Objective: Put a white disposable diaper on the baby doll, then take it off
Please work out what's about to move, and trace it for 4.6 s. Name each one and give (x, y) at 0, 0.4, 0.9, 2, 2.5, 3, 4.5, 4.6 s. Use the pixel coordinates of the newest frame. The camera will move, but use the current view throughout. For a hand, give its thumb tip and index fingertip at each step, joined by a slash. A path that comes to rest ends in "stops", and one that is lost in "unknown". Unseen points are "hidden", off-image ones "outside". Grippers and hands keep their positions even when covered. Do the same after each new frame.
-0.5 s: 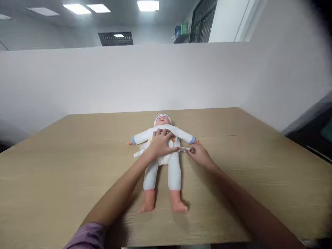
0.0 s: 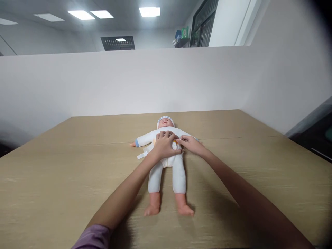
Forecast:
left hand: (182, 151)/(177, 140) (181, 151)/(177, 140) (155, 145)/(155, 141) (142, 145)/(140, 152) (147, 139)/(145, 146) (157, 135)/(159, 143) (164, 167)/(159, 170) (163, 166)/(160, 168)
right hand: (176, 140)/(180, 144) (180, 147)/(176, 143) (179, 154)/(174, 142) (150, 146)/(145, 147) (153, 145)/(152, 144) (158, 143)/(162, 145) (171, 169)/(172, 170) (170, 171)/(170, 167)

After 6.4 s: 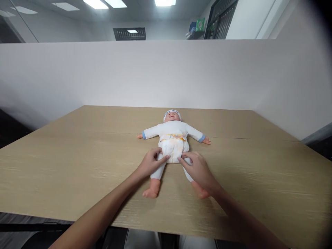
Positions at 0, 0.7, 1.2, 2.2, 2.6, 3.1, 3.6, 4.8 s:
left hand: (169, 156)/(166, 156) (168, 151)/(168, 153) (166, 149)/(167, 152) (167, 152)/(167, 151) (167, 150)/(165, 151) (170, 154)/(169, 152) (169, 151)/(168, 154) unknown
right hand: (179, 158)/(180, 159) (180, 156)/(180, 159) (179, 155)/(180, 157) (180, 153)/(183, 159) (180, 152)/(181, 158) (178, 155)/(181, 159) (179, 154)/(182, 159) (182, 150)/(181, 156)

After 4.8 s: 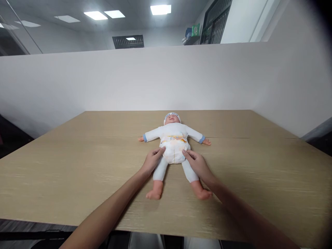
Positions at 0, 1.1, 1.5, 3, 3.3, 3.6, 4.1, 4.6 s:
baby doll in white outfit: (173, 138) (173, 138) (173, 138) outside outside outside outside outside
white disposable diaper: (174, 150) (174, 149) (174, 148) outside outside outside outside outside
right hand: (183, 151)/(182, 157) (189, 149)/(190, 154) (195, 145)/(198, 138) (243, 234)/(229, 209) outside outside outside outside

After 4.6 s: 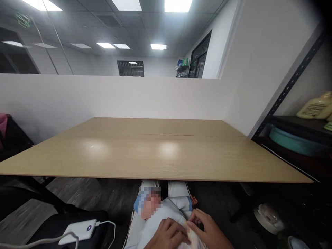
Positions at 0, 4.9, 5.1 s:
baby doll in white outfit: (169, 225) (166, 242) (166, 242)
white disposable diaper: (191, 237) (179, 193) (179, 193)
left hand: outside/(189, 240) outside outside

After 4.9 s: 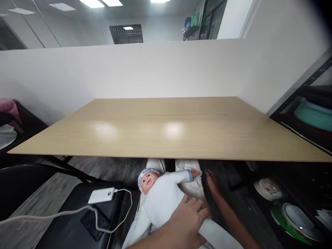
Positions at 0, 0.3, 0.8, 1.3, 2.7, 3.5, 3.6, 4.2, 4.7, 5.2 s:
baby doll in white outfit: (175, 211) (175, 212) (174, 211) (171, 210) (180, 160) (175, 129) (175, 125) (172, 111) stops
left hand: (208, 243)/(206, 218) (206, 241)/(207, 219) (207, 243)/(207, 218) (206, 238)/(209, 218) (158, 148)/(159, 140) (155, 124)/(152, 122) (156, 121)/(153, 118) (153, 111)/(151, 107) (149, 108)/(148, 109) (147, 110)/(148, 113)

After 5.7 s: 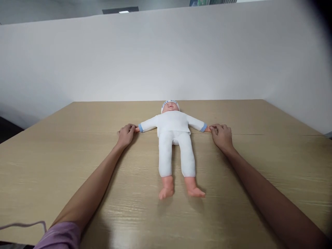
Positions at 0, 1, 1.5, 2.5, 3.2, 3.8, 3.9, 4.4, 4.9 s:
baby doll in white outfit: (173, 131) (173, 138) (173, 138) (173, 138) (173, 138) (173, 135) (173, 136) (171, 125) (167, 121)
white disposable diaper: hidden outside outside outside outside outside outside (182, 202) (174, 158)
left hand: (134, 126)/(136, 128) outside unknown
right hand: (211, 128)/(210, 127) outside outside outside/(169, 240) outside/(162, 219) outside/(163, 214) outside/(163, 212) (162, 174)/(161, 157) (164, 134)/(165, 124)

